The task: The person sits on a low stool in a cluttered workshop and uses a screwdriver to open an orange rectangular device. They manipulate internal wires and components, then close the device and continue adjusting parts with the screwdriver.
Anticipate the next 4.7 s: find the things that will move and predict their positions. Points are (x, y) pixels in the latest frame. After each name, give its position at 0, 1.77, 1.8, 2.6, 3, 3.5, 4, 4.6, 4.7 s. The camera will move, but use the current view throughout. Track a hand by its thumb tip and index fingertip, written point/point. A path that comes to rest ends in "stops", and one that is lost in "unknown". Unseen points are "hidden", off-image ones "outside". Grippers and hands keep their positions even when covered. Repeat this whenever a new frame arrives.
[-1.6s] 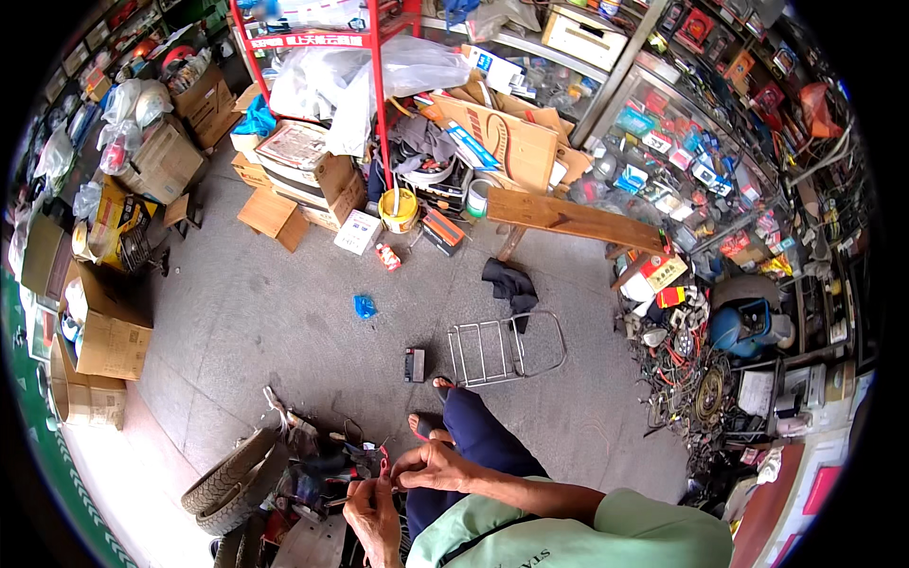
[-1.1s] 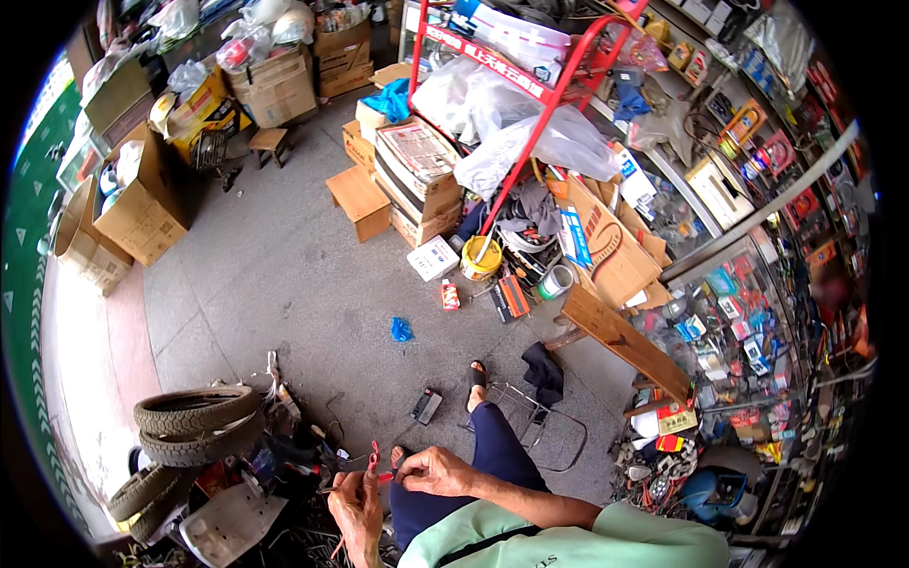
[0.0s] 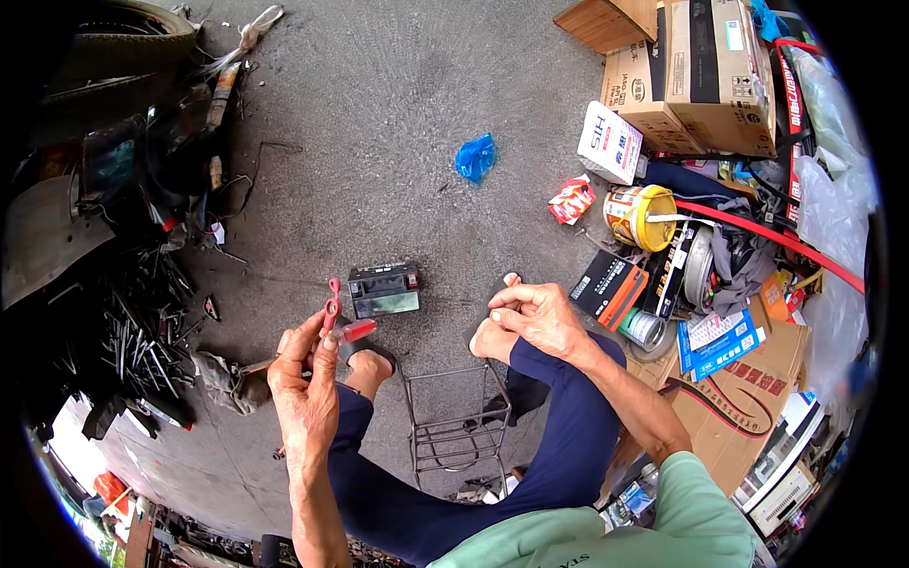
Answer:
red wire with terminal caps: (331, 308) (472, 314) (470, 316) (464, 330) (465, 330) (465, 327) (481, 321) (414, 314) (420, 327)
red-handled screwdriver: (341, 337) (470, 342) (468, 342) (454, 356) (459, 349) (416, 355) (426, 344) (444, 333) (447, 341)
left hand: (337, 339)/(330, 318) (466, 334)/(464, 309) (464, 334)/(461, 309) (456, 349)/(455, 323) (463, 348)/(458, 323) (465, 345)/(462, 325) (463, 346)/(458, 332) (405, 324)/(411, 319) (411, 341)/(416, 338)
right hand: (498, 315)/(495, 310) (488, 327)/(482, 316) (486, 327)/(480, 317) (482, 342)/(478, 338) (479, 340)/(478, 335) (478, 334)/(481, 321) (469, 346)/(480, 295) (655, 249)/(638, 254) (655, 260)/(643, 262)

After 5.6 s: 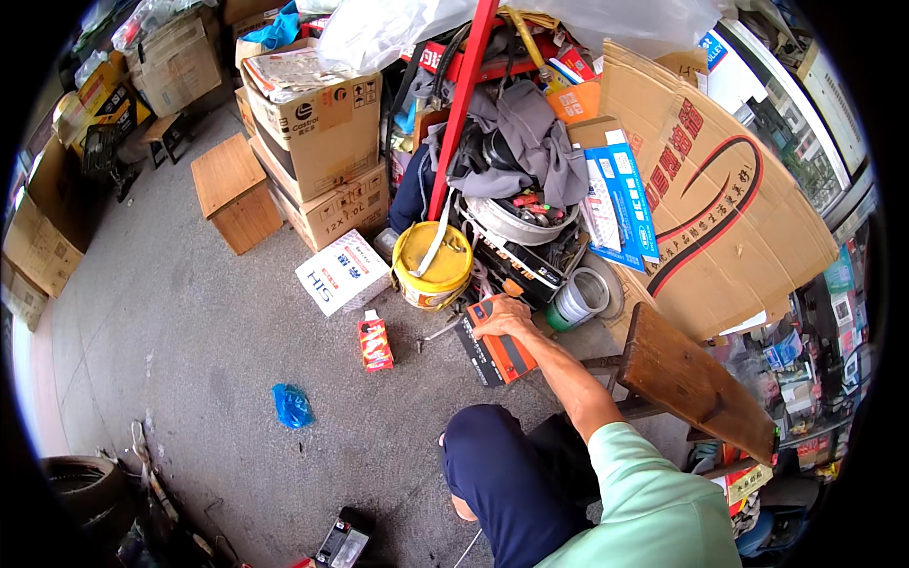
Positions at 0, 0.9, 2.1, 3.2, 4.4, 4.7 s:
red-handled screwdriver: (303, 564) outside outside outside outside outside
orange rectangular battery with grey stripe: (497, 345) (442, 384) (390, 491) stops
right hand: (479, 337)/(506, 301) (434, 341)/(457, 329) (397, 437)/(418, 453) (440, 487)/(435, 487) (391, 520)/(394, 518) (407, 516)/(407, 512)

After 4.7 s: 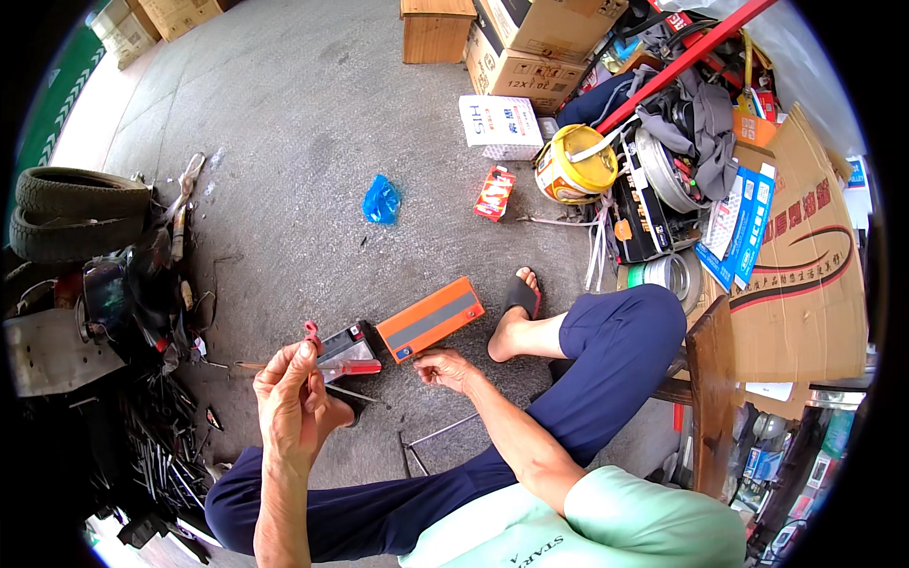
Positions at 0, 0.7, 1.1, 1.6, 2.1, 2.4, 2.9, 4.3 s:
red wire with terminal caps: (311, 335) (324, 358) (316, 355) (319, 348) (356, 360) (337, 350) (309, 361) (312, 366)
red-handled screwdriver: (338, 368) (387, 394) (371, 393) (382, 359) (428, 387) (521, 320) (436, 409) (430, 345)
left hand: (303, 349)/(313, 349) (317, 370)/(331, 376) (315, 363)/(327, 376) (313, 352)/(324, 374) (347, 368)/(358, 369) (335, 360)/(341, 361) (308, 365)/(316, 367) (311, 371)/(322, 374)
right hand: (416, 364)/(418, 361) (427, 354)/(424, 355) (416, 365)/(415, 370) (395, 358)/(385, 359) (440, 382)/(438, 392) (543, 333)/(523, 351) (450, 427)/(456, 430) (428, 370)/(421, 360)

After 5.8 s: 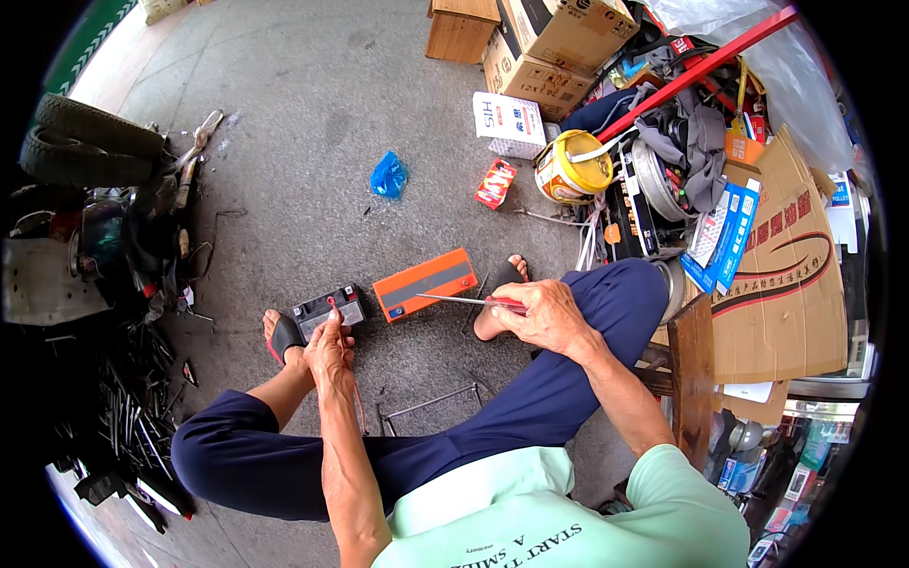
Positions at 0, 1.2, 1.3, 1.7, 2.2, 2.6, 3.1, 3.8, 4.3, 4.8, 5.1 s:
red wire with terminal caps: (334, 308) (345, 302) (343, 299) (331, 301) (350, 297) (369, 303) (371, 308) (375, 305) (378, 303) (391, 301) (387, 301)
red-handled screwdriver: (489, 302) (426, 310) (421, 313) (398, 324) (509, 280) (515, 284) (520, 282) (515, 283) (505, 276) (484, 281) (487, 276)
left hand: (332, 310)/(337, 319) (344, 310)/(348, 316) (342, 308)/(347, 313) (330, 307)/(338, 307) (350, 304)/(355, 309) (369, 310)/(370, 316) (369, 314)/(371, 320) (375, 311)/(377, 317) (378, 307)/(381, 315) (390, 303)/(393, 308) (386, 304)/(389, 304)
right hand: (500, 311)/(500, 302) (422, 325)/(430, 310) (416, 327)/(424, 307) (417, 342)/(416, 333) (517, 288)/(521, 277) (525, 290)/(527, 281) (528, 284)/(532, 280) (532, 291)/(532, 281) (517, 278)/(519, 274) (512, 311)/(517, 293) (488, 283)/(502, 264)

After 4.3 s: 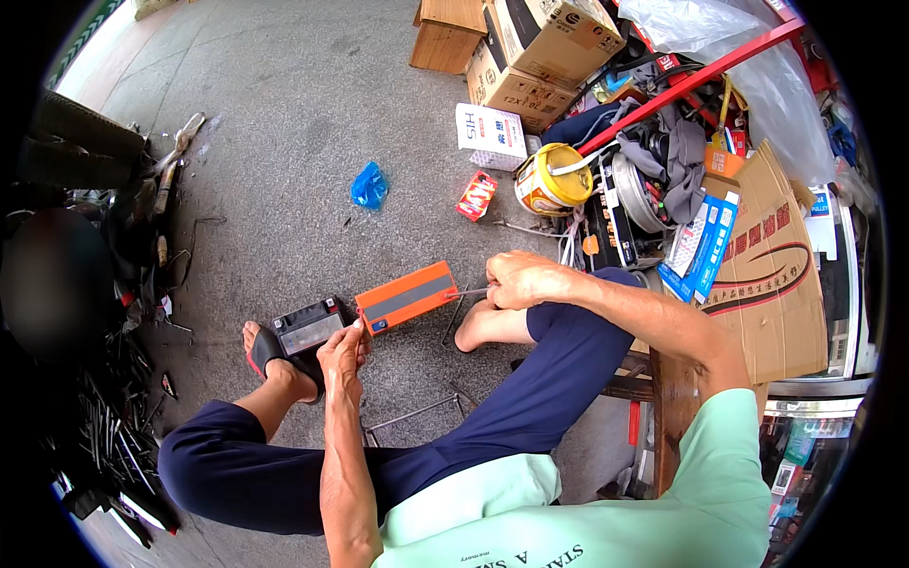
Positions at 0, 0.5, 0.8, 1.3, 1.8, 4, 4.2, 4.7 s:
red wire with terminal caps: (359, 317) (372, 314) (368, 315) (360, 329) (352, 338) (368, 337) stops
red-handled screwdriver: (487, 290) (466, 295) (470, 291) (487, 286) (483, 288) (475, 278) (485, 277) (493, 269)
left hand: (359, 321)/(362, 329) (371, 317)/(373, 321) (368, 318)/(370, 318) (357, 336)/(358, 336) (351, 344)/(352, 345) (370, 344)/(371, 345) stops
right hand: (499, 292)/(501, 287) (494, 324)/(498, 306) (471, 298)/(485, 278) (495, 282)/(497, 283) (494, 293)/(499, 280) (483, 269)/(498, 267) (490, 273)/(501, 265) (503, 266)/(510, 255)

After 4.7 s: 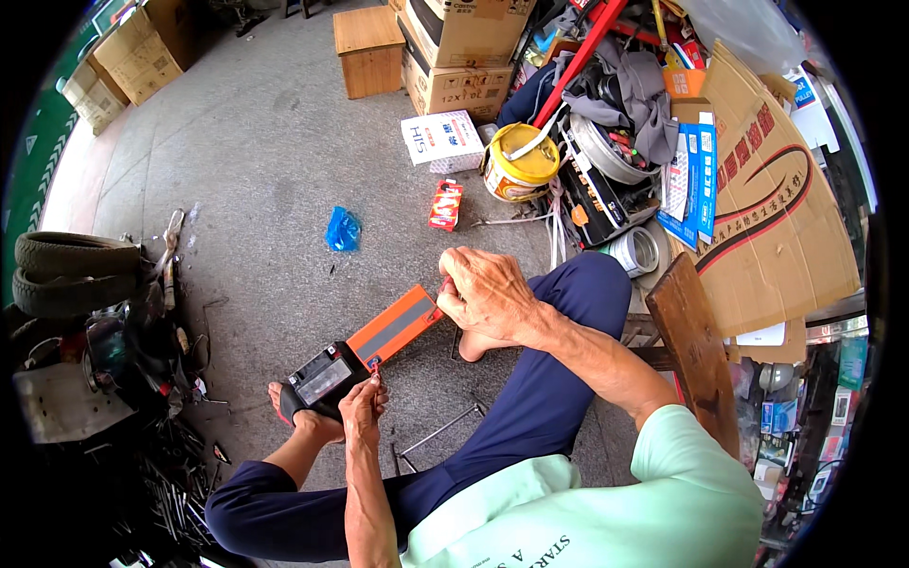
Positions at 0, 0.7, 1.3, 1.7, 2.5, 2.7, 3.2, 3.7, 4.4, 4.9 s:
red wire with terminal caps: (375, 371) (371, 369) (376, 369) (379, 369) (378, 369) (374, 371) (353, 382) (354, 381) (360, 376) (364, 373)
red-handled screwdriver: (445, 290) (454, 320) (454, 309) (454, 313) (458, 319) (457, 318) (455, 320) (457, 318) (417, 402) (425, 412)
left hand: (375, 379)/(378, 380) (371, 377)/(374, 378) (374, 379)/(378, 380) (379, 375)/(382, 376) (377, 377)/(380, 378) (374, 377)/(377, 378) (344, 388)/(360, 381) (346, 385)/(361, 377) stops
right hand: (455, 284)/(457, 271) (419, 314)/(433, 312) (427, 311)/(438, 313) (427, 321)/(433, 311) (422, 323)/(431, 321) (420, 324)/(428, 321) (420, 324)/(423, 321) (418, 324)/(425, 321) (396, 372)/(378, 358) (396, 384)/(378, 376)

